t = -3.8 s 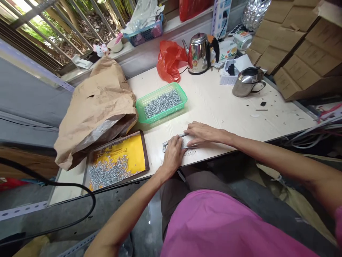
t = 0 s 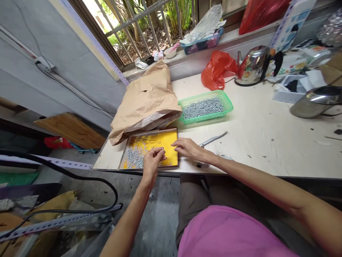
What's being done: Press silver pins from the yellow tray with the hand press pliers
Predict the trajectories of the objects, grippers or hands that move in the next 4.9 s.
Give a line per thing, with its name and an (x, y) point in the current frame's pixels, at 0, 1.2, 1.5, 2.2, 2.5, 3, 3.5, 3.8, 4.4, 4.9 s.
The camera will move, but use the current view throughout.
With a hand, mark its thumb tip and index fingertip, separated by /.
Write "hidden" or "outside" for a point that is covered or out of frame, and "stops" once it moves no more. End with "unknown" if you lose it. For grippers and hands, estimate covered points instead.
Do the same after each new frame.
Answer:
silver hand press pliers: (207, 148) (209, 151) (208, 152) (209, 152) (218, 149) (217, 149) (203, 149) (201, 154) (204, 154) (204, 154)
silver pin: (163, 150) (202, 156) (201, 157) (201, 157) hidden hidden hidden hidden hidden hidden
left hand: (166, 150)/(163, 149) (208, 160)/(199, 162) (207, 161)/(198, 163) (203, 156)/(198, 160) (218, 158)/(221, 144) (219, 150)/(217, 148) (229, 167)/(228, 156) (236, 177)/(235, 163) (171, 163)/(172, 165) (170, 153)/(171, 155)
right hand: (176, 148)/(170, 147) (225, 159)/(223, 153) (223, 162)/(215, 136) (223, 158)/(224, 147) (225, 161)/(222, 146) (222, 148)/(223, 148) (221, 135)/(220, 136) (203, 151)/(202, 151) (190, 144)/(191, 146) (202, 127)/(198, 121)

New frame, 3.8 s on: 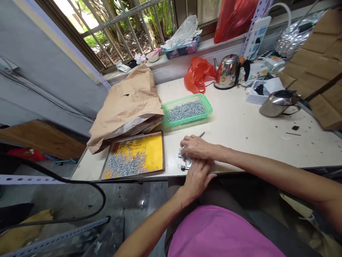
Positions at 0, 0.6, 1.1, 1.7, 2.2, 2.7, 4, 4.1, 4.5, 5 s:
silver hand press pliers: (185, 158) (187, 158) (187, 158) (191, 152) (192, 153) (192, 154) (200, 149) (200, 149) (188, 151) (188, 159)
left hand: (218, 178)/(217, 165) (157, 170)/(158, 172) (156, 160)/(157, 162) (187, 160)/(183, 164) (189, 162)/(184, 166) (188, 164)/(185, 168) (201, 151)/(199, 150) (201, 150)/(199, 150) (208, 161)/(208, 152) (216, 165)/(212, 156)
right hand: (187, 155)/(187, 155) (174, 150)/(174, 151) (185, 132)/(181, 126) (206, 156)/(206, 160) (208, 155)/(208, 160) (204, 161)/(199, 143) (204, 149)/(205, 149) (204, 149)/(205, 149) (204, 143)/(201, 138) (187, 156)/(187, 157)

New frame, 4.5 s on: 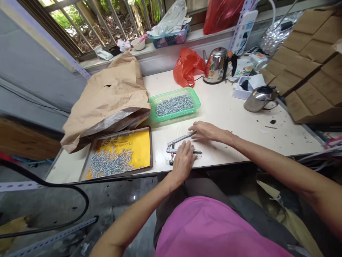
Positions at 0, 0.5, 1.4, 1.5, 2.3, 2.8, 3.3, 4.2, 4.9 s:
silver hand press pliers: (175, 147) (175, 155) (178, 151) (178, 151) (177, 149) (181, 149) (181, 149) (181, 153) (182, 150)
silver pin: hidden hidden hidden hidden (165, 153) (177, 157) (177, 157) (178, 161) hidden
left hand: (195, 155)/(195, 147) (201, 159)/(198, 151) (149, 156)/(151, 159) (148, 156)/(151, 157) (166, 154)/(165, 155) (179, 157)/(176, 161) (181, 158)/(176, 162) (181, 161)/(178, 165) (183, 155)/(180, 153)
right hand: (191, 138)/(189, 133) (173, 152)/(174, 152) (165, 114)/(166, 116) (172, 109)/(169, 105) (192, 150)/(193, 153) (196, 148)/(196, 150) (197, 148)/(197, 150) (196, 154)/(183, 134) (194, 152)/(192, 141)

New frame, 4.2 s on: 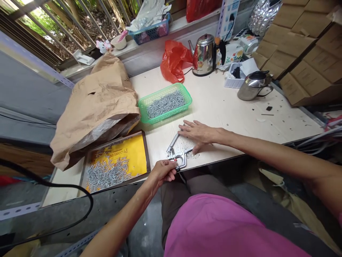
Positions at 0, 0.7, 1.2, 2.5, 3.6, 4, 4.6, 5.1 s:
silver hand press pliers: (178, 153) (180, 151) (186, 146) (186, 146) (177, 152) (180, 154) (176, 157) (177, 158)
left hand: (180, 163)/(176, 168) (180, 157)/(177, 155) (188, 153)/(186, 139) (189, 152)/(186, 142) (203, 162)/(203, 153) (205, 165)/(202, 157) (135, 171)/(138, 167) (145, 160)/(147, 157)
right hand: (194, 154)/(179, 134) (192, 152)/(188, 141) (194, 153)/(188, 140) (194, 149)/(191, 141) (180, 140)/(179, 139) (168, 163)/(171, 165) (170, 124)/(169, 121) (191, 161)/(187, 157)

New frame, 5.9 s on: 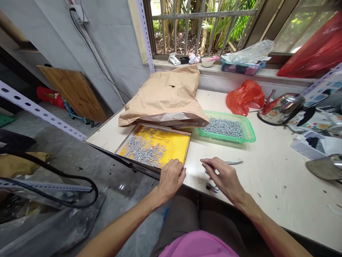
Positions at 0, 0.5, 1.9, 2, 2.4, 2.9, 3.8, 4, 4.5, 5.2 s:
left hand: (183, 168)/(182, 173) (182, 168)/(180, 175) (164, 145)/(163, 142) (151, 140)/(148, 135) (128, 141)/(128, 138) (129, 140)/(130, 138) (180, 141)/(182, 140) (186, 138)/(188, 137) (180, 145)/(180, 146) (188, 162)/(188, 163)
right hand: (207, 165)/(201, 163) (229, 184)/(225, 181) (228, 180)/(222, 176) (215, 168)/(210, 164) (189, 153)/(187, 148) (194, 153)/(192, 148) (191, 153)/(190, 146) (192, 156)/(191, 147) (204, 157)/(201, 147) (231, 171)/(225, 163)

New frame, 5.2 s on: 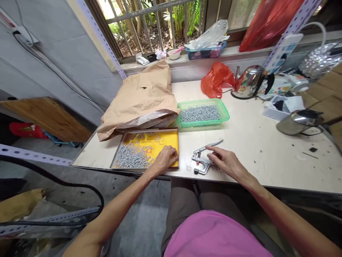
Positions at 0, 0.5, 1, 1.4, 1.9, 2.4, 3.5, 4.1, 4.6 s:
silver hand press pliers: (203, 160) (203, 160) (202, 156) (204, 157) (202, 158) (202, 158) (210, 156) (211, 154) (200, 157)
silver pin: hidden (203, 156) (201, 158) (199, 161) (199, 163) (200, 163) hidden hidden hidden
left hand: (175, 157)/(176, 157) (207, 158)/(202, 157) (204, 159)/(200, 160) (201, 162)/(196, 167) (203, 165)/(196, 169) (205, 165)/(197, 170) (215, 164)/(216, 151) (218, 159)/(216, 152) (233, 177)/(230, 164)
right hand: (210, 154)/(206, 148) (205, 161)/(200, 161) (209, 163)/(206, 161) (228, 162)/(224, 161) (226, 164)/(223, 166) (220, 166)/(216, 145) (222, 166)/(222, 153) (221, 158)/(222, 152) (215, 143)/(215, 143)

